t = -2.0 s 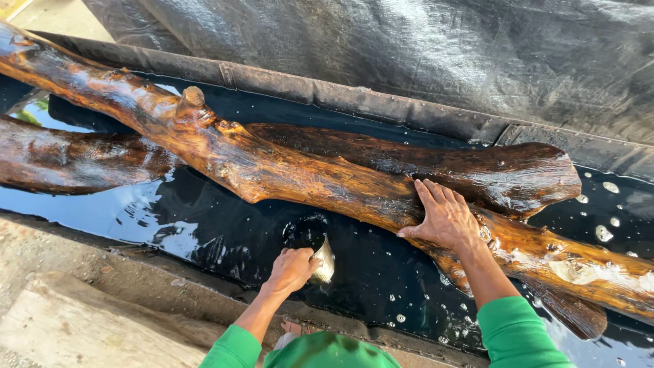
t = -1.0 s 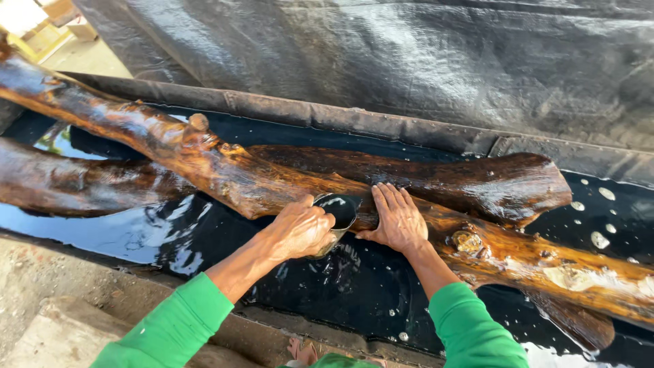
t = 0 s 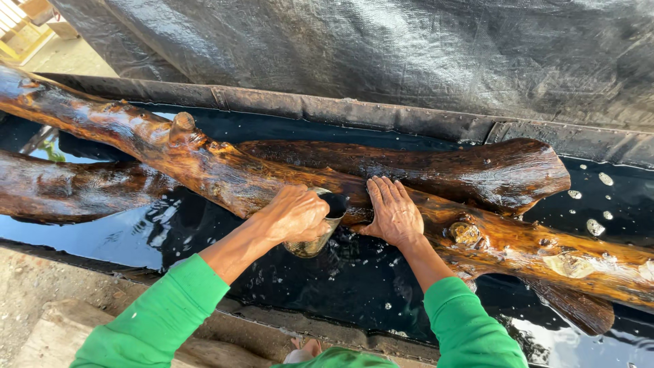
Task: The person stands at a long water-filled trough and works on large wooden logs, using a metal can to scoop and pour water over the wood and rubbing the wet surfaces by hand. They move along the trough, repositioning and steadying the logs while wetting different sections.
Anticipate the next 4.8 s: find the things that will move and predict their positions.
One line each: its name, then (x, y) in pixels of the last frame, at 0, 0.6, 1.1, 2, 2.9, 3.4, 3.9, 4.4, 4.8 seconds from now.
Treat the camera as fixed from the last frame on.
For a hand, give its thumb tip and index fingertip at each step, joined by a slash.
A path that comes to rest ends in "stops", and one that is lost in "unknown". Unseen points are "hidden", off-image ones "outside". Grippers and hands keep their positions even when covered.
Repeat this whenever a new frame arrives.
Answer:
ribbed metal can: (318, 223) (320, 224) (287, 219) (275, 207) (278, 193) (291, 200) (297, 196) (265, 195) (234, 190)
left hand: (322, 228)/(303, 223) (328, 223)/(309, 218) (300, 215)/(281, 211) (289, 212)/(280, 180) (291, 206)/(265, 169) (304, 227)/(283, 170) (306, 219)/(291, 167) (279, 216)/(255, 168) (251, 206)/(223, 160)
right hand: (353, 231)/(371, 178) (352, 231)/(373, 179) (350, 231)/(371, 177) (302, 210)/(315, 166) (308, 210)/(318, 167) (327, 208)/(326, 169) (339, 208)/(336, 168) (318, 212)/(331, 166) (312, 210)/(328, 165)

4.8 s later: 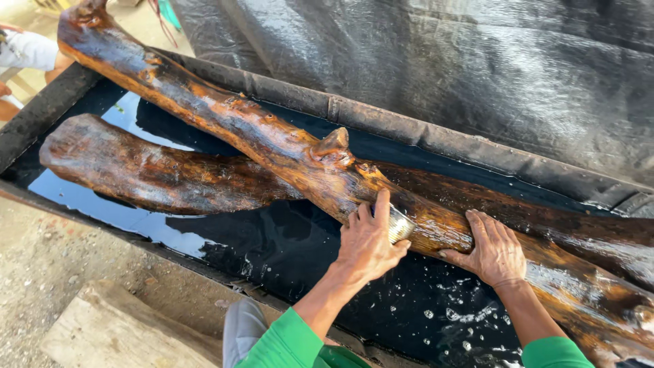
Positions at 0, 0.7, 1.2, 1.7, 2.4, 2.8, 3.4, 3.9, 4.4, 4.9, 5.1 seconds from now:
ribbed metal can: (390, 225) (379, 219) (381, 220) (383, 217) (387, 211) (360, 227) (313, 258) (314, 262) (302, 252) (304, 209) (313, 190)
left hand: (408, 247)/(382, 189) (394, 241)/(368, 182) (396, 241)/(369, 182) (396, 234)/(374, 181) (401, 224)/(379, 178) (375, 241)/(347, 181) (323, 260)/(300, 225) (327, 259)/(301, 242) (311, 259)/(293, 241) (311, 228)/(292, 180) (318, 207)/(296, 148)
right hand: (444, 254)/(471, 210) (398, 235)/(420, 185) (390, 234)/(414, 187) (387, 219)/(408, 184) (385, 219)/(403, 186) (377, 228)/(402, 185) (372, 230)/(403, 185) (371, 229)/(403, 185) (371, 230)/(403, 185) (355, 206)/(392, 168) (335, 194)/(370, 149)

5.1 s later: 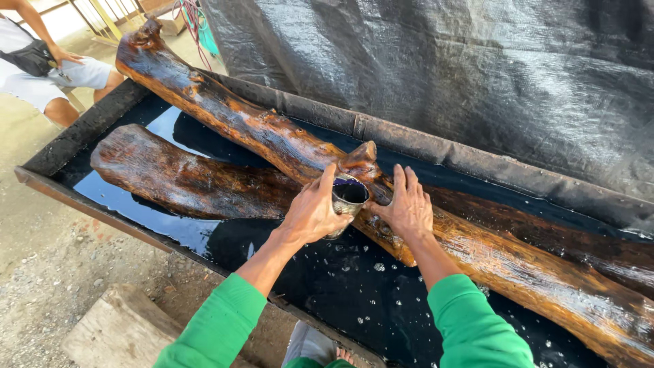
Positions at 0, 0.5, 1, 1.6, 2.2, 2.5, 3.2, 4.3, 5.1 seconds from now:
ribbed metal can: (345, 201) (349, 197) (347, 193) (346, 193) (351, 191) (352, 192) (354, 192) (303, 166) (305, 160)
left hand: (350, 218)/(330, 160) (350, 214)/(332, 163) (353, 215)/(335, 163) (356, 216)/(334, 160) (358, 217)/(336, 165) (359, 217)/(335, 166) (362, 219)/(338, 168) (303, 186)/(302, 142) (301, 180)/(303, 135)
right hand: (364, 208)/(401, 165) (366, 210)/(386, 170) (370, 200)/(383, 168) (371, 198)/(384, 167) (375, 196)/(383, 166) (378, 196)/(383, 166) (379, 197)/(386, 168) (344, 189)/(368, 162) (315, 195)/(343, 147)

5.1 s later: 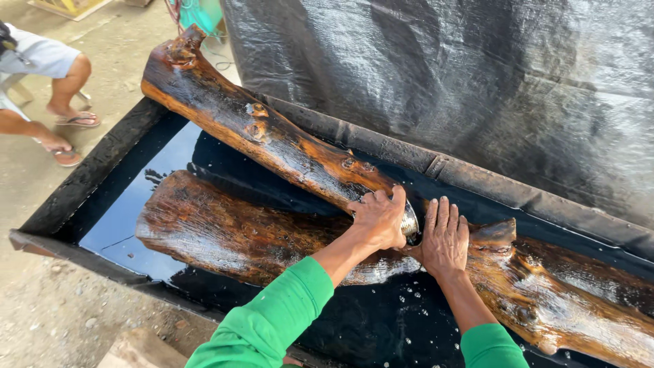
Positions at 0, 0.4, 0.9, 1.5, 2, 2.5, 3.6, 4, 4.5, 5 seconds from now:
ribbed metal can: (401, 218) (397, 219) (396, 211) (394, 212) (371, 272) (363, 323) (362, 254) (360, 208) (355, 202) (317, 182)
left hand: (400, 243)/(394, 186) (397, 243)/(390, 190) (399, 237)/(401, 185) (399, 241)/(415, 189) (371, 303)/(363, 244) (353, 347)/(369, 304) (362, 284)/(351, 231) (358, 232)/(350, 185) (354, 225)/(341, 177) (325, 204)/(311, 162)
right hand: (400, 249)/(436, 199) (393, 248)/(422, 201) (396, 251)/(422, 203) (393, 250)/(417, 202) (390, 247)/(417, 203) (382, 246)/(415, 204) (380, 239)/(412, 198) (374, 219)/(394, 175) (359, 226)/(390, 179) (360, 226)/(390, 179)

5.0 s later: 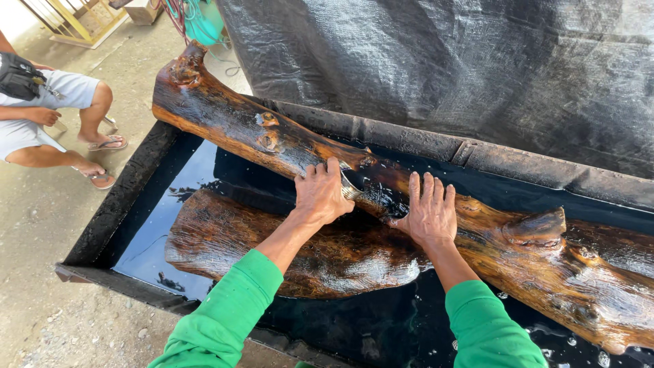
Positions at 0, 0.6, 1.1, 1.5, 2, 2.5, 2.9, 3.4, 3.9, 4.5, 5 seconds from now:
ribbed metal can: (339, 184) (288, 160) (264, 144) (233, 134) (187, 119) (212, 138) (281, 212) (312, 283) (189, 250) (178, 239) (195, 235)
left hand: (350, 207)/(331, 165) (304, 177)/(278, 138) (281, 165)/(254, 118) (252, 152)/(224, 113) (210, 139)/(186, 89) (231, 153)/(200, 107) (295, 240)/(263, 195) (328, 310)/(280, 260) (202, 276)/(167, 228) (189, 247)/(164, 217) (206, 247)/(189, 217)
right hand: (389, 225)/(416, 172) (382, 221)/(417, 171) (381, 221)/(416, 172) (381, 222)/(416, 172) (381, 222)/(416, 172) (379, 220)/(413, 171) (379, 221)/(413, 169) (382, 214)/(411, 168) (346, 249)/(370, 223) (337, 253)/(359, 237) (336, 253)/(358, 237)

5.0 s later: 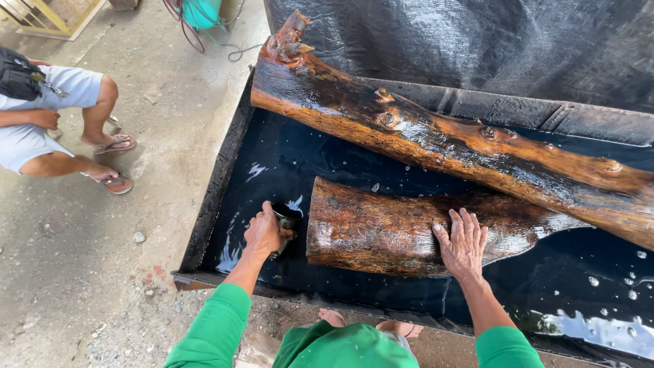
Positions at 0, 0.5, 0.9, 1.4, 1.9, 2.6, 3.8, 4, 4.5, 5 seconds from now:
ribbed metal can: (280, 227) (279, 223) (265, 230) (283, 229) (286, 224) (287, 216) (283, 210) stops
left hand: (294, 237)/(269, 209) (291, 238)/(261, 205) (282, 246)/(245, 214) (296, 257)/(257, 208) (291, 255)/(265, 200) (292, 254)/(275, 193) (290, 241)/(274, 181) stops
right hand: (437, 228)/(453, 210) (436, 227)/(453, 210) (435, 228)/(450, 210) (338, 255)/(353, 193) (327, 255)/(346, 190) (323, 255)/(346, 186) (325, 248)/(349, 184) stops

